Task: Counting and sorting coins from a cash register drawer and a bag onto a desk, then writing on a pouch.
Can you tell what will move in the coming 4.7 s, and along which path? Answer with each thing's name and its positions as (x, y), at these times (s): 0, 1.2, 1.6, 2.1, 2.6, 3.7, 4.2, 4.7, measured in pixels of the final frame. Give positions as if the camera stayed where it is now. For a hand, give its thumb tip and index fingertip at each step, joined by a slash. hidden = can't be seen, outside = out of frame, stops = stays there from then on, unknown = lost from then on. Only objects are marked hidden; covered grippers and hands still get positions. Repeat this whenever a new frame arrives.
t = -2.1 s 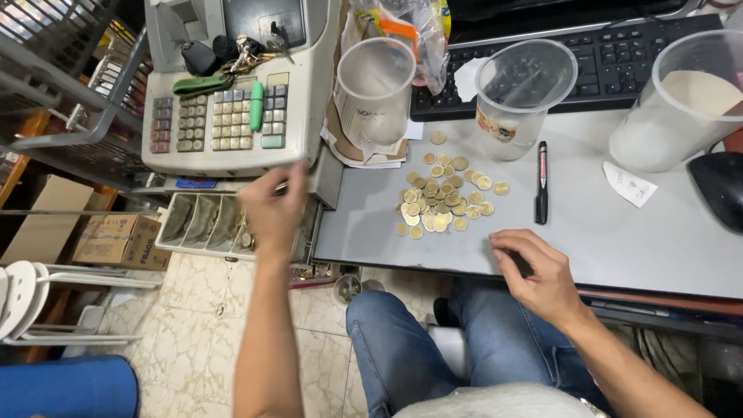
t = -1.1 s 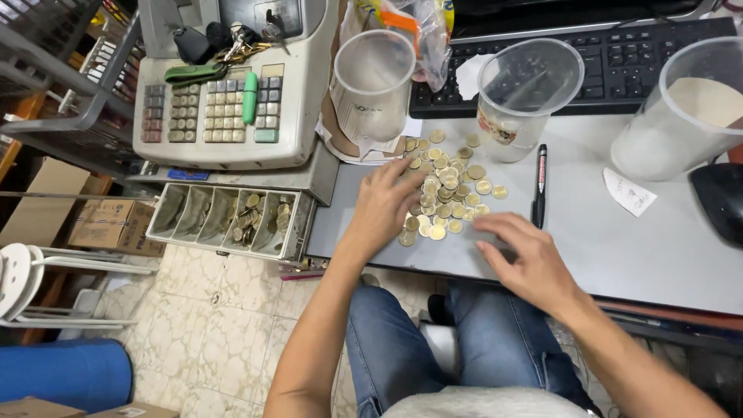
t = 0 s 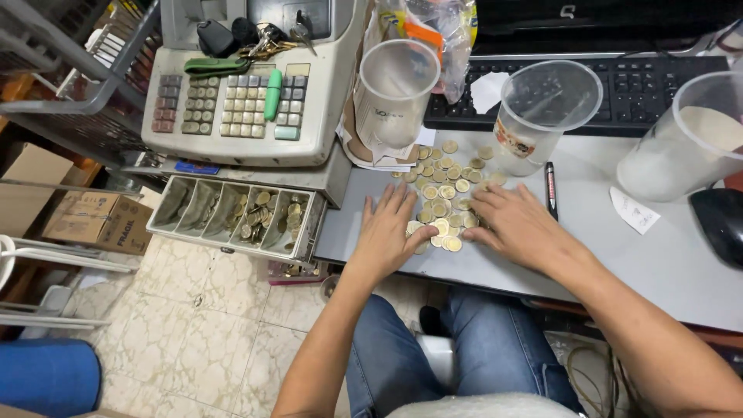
left hand: (441, 232)/(414, 189) (402, 177)/(404, 177) (407, 207)/(410, 197) (381, 234)/(394, 225) (180, 195)/(188, 186) (322, 266)/(309, 215) (313, 253)/(301, 233) (299, 237)/(294, 244)
right hand: (463, 234)/(464, 202) (422, 164)/(417, 160) (436, 158)/(431, 151) (389, 243)/(378, 241) (457, 235)/(454, 229) (512, 270)/(506, 270) (523, 268)/(516, 270) (517, 262)/(519, 238)

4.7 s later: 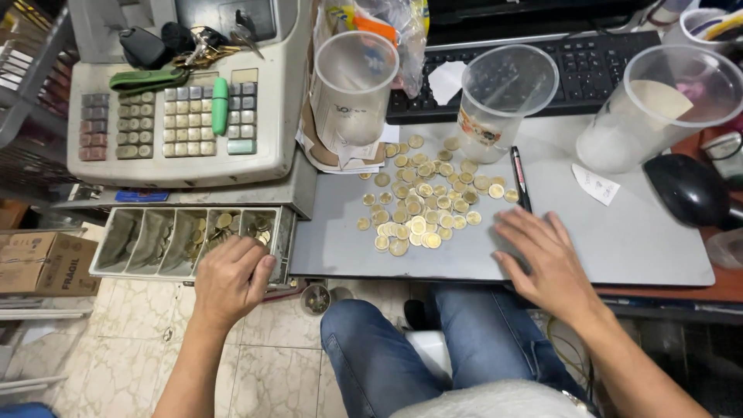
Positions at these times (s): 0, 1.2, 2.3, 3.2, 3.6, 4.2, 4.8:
clear plastic cup with colorful label: (500, 103) (500, 103) (376, 331) (389, 308) (387, 305) (411, 317) (427, 322)
black marker pen: (521, 182) (538, 173) (541, 179) stops
left hand: (271, 257)/(266, 264) (263, 218)/(268, 254) (365, 373)/(397, 266) (371, 334)/(353, 295) (367, 352)/(340, 304) (418, 345)/(382, 290) (452, 344)/(409, 284)
right hand: (497, 252)/(496, 228) (491, 230)/(492, 202) (436, 345)/(429, 333) (446, 286)/(433, 282) (122, 247)/(106, 262) (409, 304)/(397, 242) (443, 321)/(439, 277)

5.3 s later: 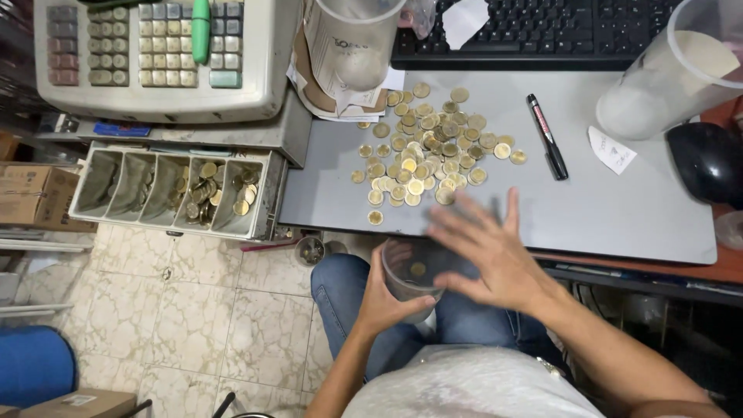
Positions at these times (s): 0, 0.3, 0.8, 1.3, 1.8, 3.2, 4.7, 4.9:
clear plastic cup with colorful label: (413, 276) (417, 277) (418, 278) (423, 282) (439, 285) (441, 283) (430, 282) (430, 282)
left hand: (437, 300)/(398, 239) (438, 301)/(399, 240) (440, 302)/(399, 239) (441, 302)/(404, 242) (455, 312)/(421, 246) (458, 311)/(424, 245) (447, 307)/(409, 245) (447, 307)/(411, 245)
right hand: (430, 282)/(427, 228) (434, 286)/(427, 232) (441, 273)/(437, 226) (452, 250)/(451, 194) (464, 250)/(468, 199) (484, 227)/(495, 169) (443, 238)/(451, 184) (454, 279)/(442, 236)

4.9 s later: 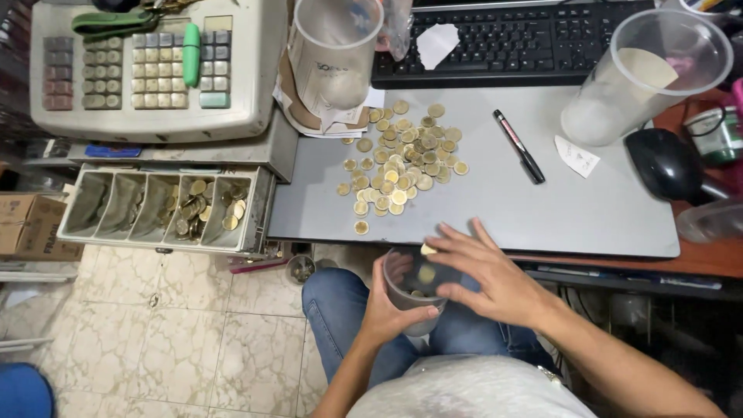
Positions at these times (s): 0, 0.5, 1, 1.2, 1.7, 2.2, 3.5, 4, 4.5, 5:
left hand: (435, 313)/(398, 254) (435, 313)/(399, 254) (435, 314)/(396, 256) (435, 317)/(398, 259) (437, 315)/(399, 257) (435, 313)/(397, 256) (433, 314)/(392, 256) (431, 311)/(389, 253) (435, 311)/(390, 253) (426, 310)/(382, 254)
right hand: (439, 282)/(427, 242) (451, 268)/(443, 228) (447, 278)/(434, 240) (443, 197)/(438, 145) (470, 245)/(476, 196) (447, 291)/(424, 224) (422, 293)/(405, 244) (427, 287)/(412, 251) (416, 270)/(403, 223) (419, 243)/(412, 193)

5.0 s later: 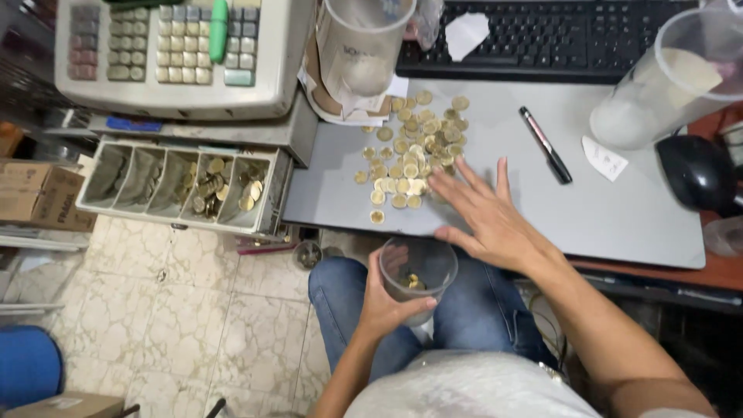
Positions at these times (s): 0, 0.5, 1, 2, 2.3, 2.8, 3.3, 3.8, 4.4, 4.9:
right hand: (434, 235)/(430, 183) (429, 258)/(426, 219) (433, 262)/(425, 227) (411, 276)/(396, 241) (405, 272)/(390, 234) (409, 262)/(400, 224) (406, 243)/(394, 202) (435, 259)/(421, 232) (417, 262)/(408, 219) (432, 236)/(426, 192)

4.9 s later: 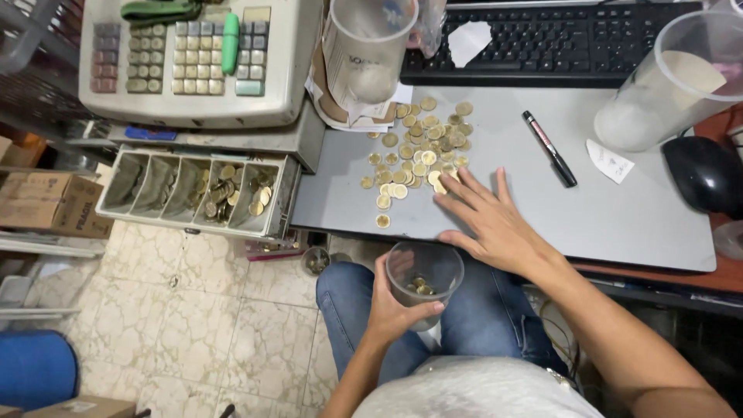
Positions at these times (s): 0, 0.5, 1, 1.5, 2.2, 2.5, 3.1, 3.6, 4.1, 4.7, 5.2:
left hand: (444, 309)/(400, 251) (447, 308)/(403, 249) (446, 309)/(405, 252) (441, 309)/(402, 253) (442, 307)/(401, 251) (445, 309)/(406, 253) (454, 311)/(416, 253) (447, 306)/(407, 251) stops
right hand: (438, 240)/(433, 197) (435, 266)/(427, 218) (438, 268)/(431, 215) (441, 263)/(433, 216) (439, 182)/(441, 135) (459, 221)/(455, 163) (440, 251)/(438, 197) (450, 258)/(440, 207) (448, 259)/(442, 213) (451, 199)/(438, 150) (435, 237)/(424, 181)

